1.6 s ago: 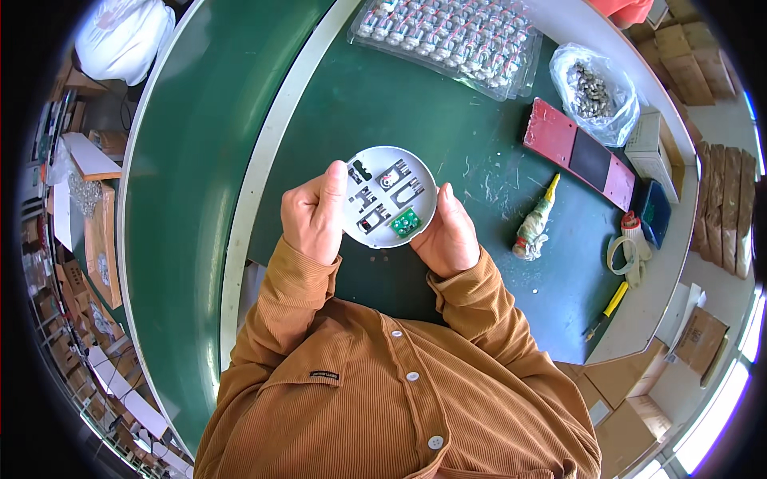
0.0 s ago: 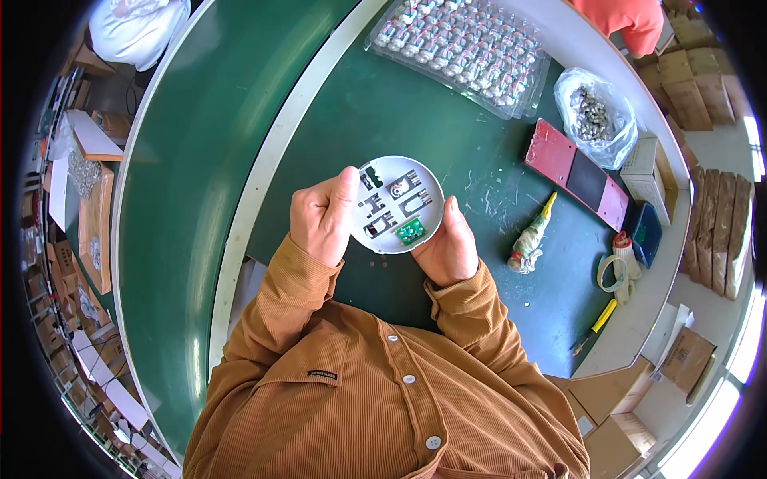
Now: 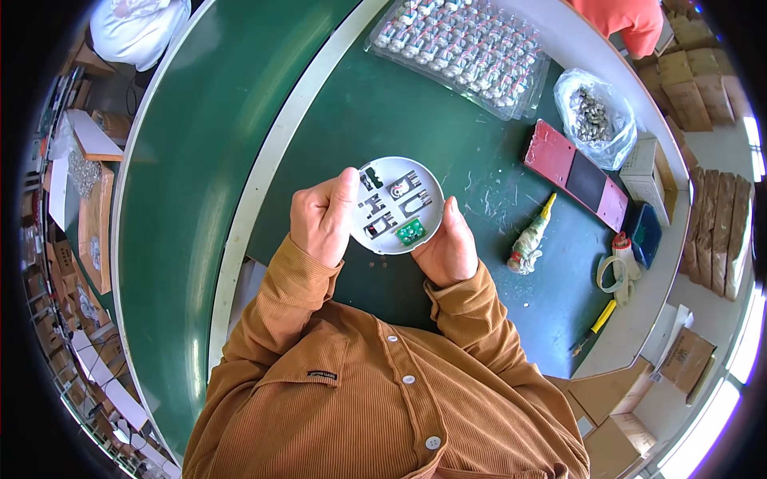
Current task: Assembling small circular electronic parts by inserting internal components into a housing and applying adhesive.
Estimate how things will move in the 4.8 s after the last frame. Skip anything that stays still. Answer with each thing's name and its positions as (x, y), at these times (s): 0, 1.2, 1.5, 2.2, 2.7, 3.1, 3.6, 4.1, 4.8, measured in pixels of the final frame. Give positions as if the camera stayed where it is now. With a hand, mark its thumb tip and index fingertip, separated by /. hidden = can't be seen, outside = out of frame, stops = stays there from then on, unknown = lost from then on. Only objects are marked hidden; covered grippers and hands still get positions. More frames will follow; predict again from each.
round white electronic housing: (394, 205) (163, 148) (136, 257) stops
left hand: (352, 174)/(344, 215) (229, 177)/(208, 160) (259, 200)/(230, 173) (294, 213)/(266, 172) (293, 215)/(268, 178) (309, 278)/(314, 267) (368, 266)/(372, 249) (349, 248)/(350, 231) (320, 226)/(319, 211)
right hand: (445, 200)/(414, 197) (436, 204)/(405, 189) (422, 208)/(395, 192) (408, 214)/(385, 200) unknown

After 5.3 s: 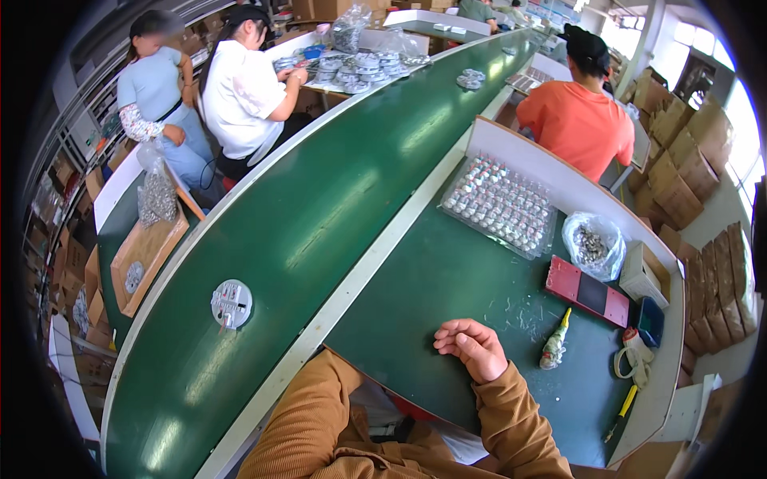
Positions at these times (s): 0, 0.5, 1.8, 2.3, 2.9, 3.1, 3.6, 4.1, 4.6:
left hand: (378, 337)/(376, 314) (375, 317)/(391, 310) (424, 382)/(438, 387) (386, 386)/(397, 380) (415, 393)/(422, 387) (417, 447)/(408, 449) (456, 342)/(456, 296) (487, 332)/(480, 292) (488, 333)/(484, 294)
right hand: (458, 335)/(443, 323) (448, 337)/(435, 326) (430, 343)/(417, 330) (438, 348)/(424, 335) (450, 342)/(438, 330) (450, 341)/(434, 329) (464, 324)/(479, 294) (505, 308)/(507, 286) (507, 316)/(505, 293)

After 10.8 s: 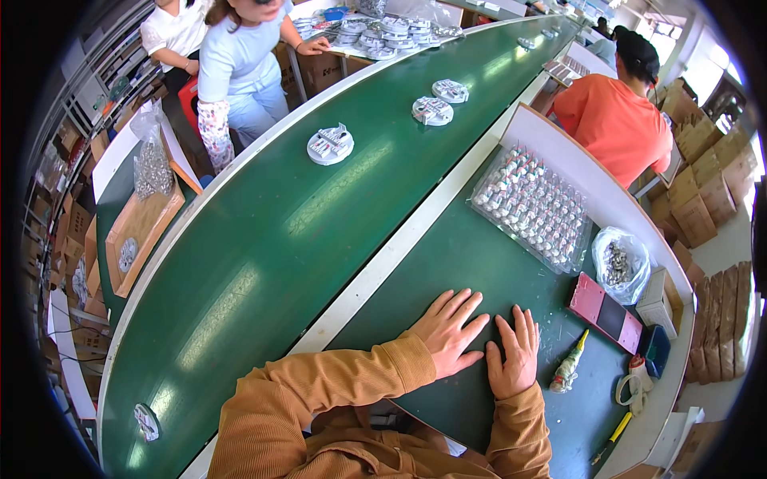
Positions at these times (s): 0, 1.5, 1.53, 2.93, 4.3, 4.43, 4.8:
round white electronic housing: (330, 145) (430, 282) (432, 284) (472, 318) (472, 322) (469, 322) (496, 308)
round white electronic housing: (433, 111) (433, 111) (433, 111) (433, 111) (386, 156) (381, 161) (448, 260)
left hand: (476, 347)/(484, 312) (434, 306)/(417, 243) (439, 311)/(423, 249) (449, 298)/(456, 292) (384, 178)/(363, 139) (383, 179)/(359, 145) (373, 222)/(423, 230)

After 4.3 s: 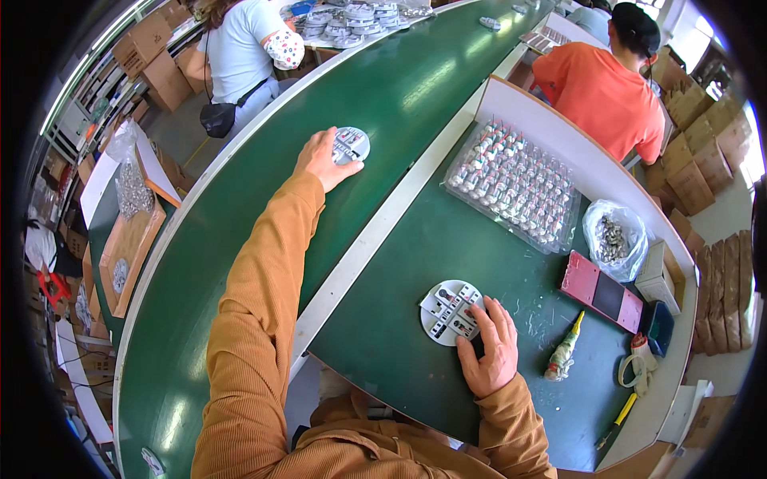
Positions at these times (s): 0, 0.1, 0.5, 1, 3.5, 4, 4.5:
round white electronic housing: (452, 313) (448, 312) (478, 294) (479, 294) hidden hidden (480, 295)
round white electronic housing: (349, 146) (342, 152) (388, 249) (397, 268) stops
left hand: (356, 168)/(332, 131) (354, 170)/(327, 137) (337, 217)/(394, 219) (357, 236)/(406, 243) (361, 241)/(406, 245) stops
right hand: (462, 341)/(473, 307) (461, 340)/(471, 308) (484, 325)/(499, 295) (472, 330)/(488, 296) unknown

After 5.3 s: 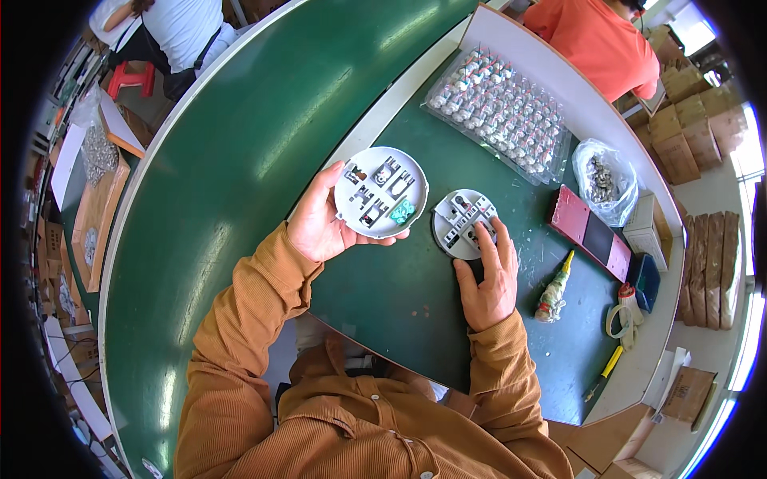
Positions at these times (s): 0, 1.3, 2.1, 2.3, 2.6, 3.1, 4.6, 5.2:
round white electronic housing: (465, 224) (466, 219) (447, 227) (436, 241) (437, 234) (451, 233) (447, 231) (448, 237)
round white electronic housing: hidden (253, 130) (220, 172) stops
right hand: (461, 265)/(477, 227) (463, 257)/(477, 221) (461, 269)/(472, 227) (460, 279)/(470, 241) (458, 271)/(465, 238) (474, 267)/(479, 236) (599, 177)/(594, 166) (495, 236)/(499, 225)

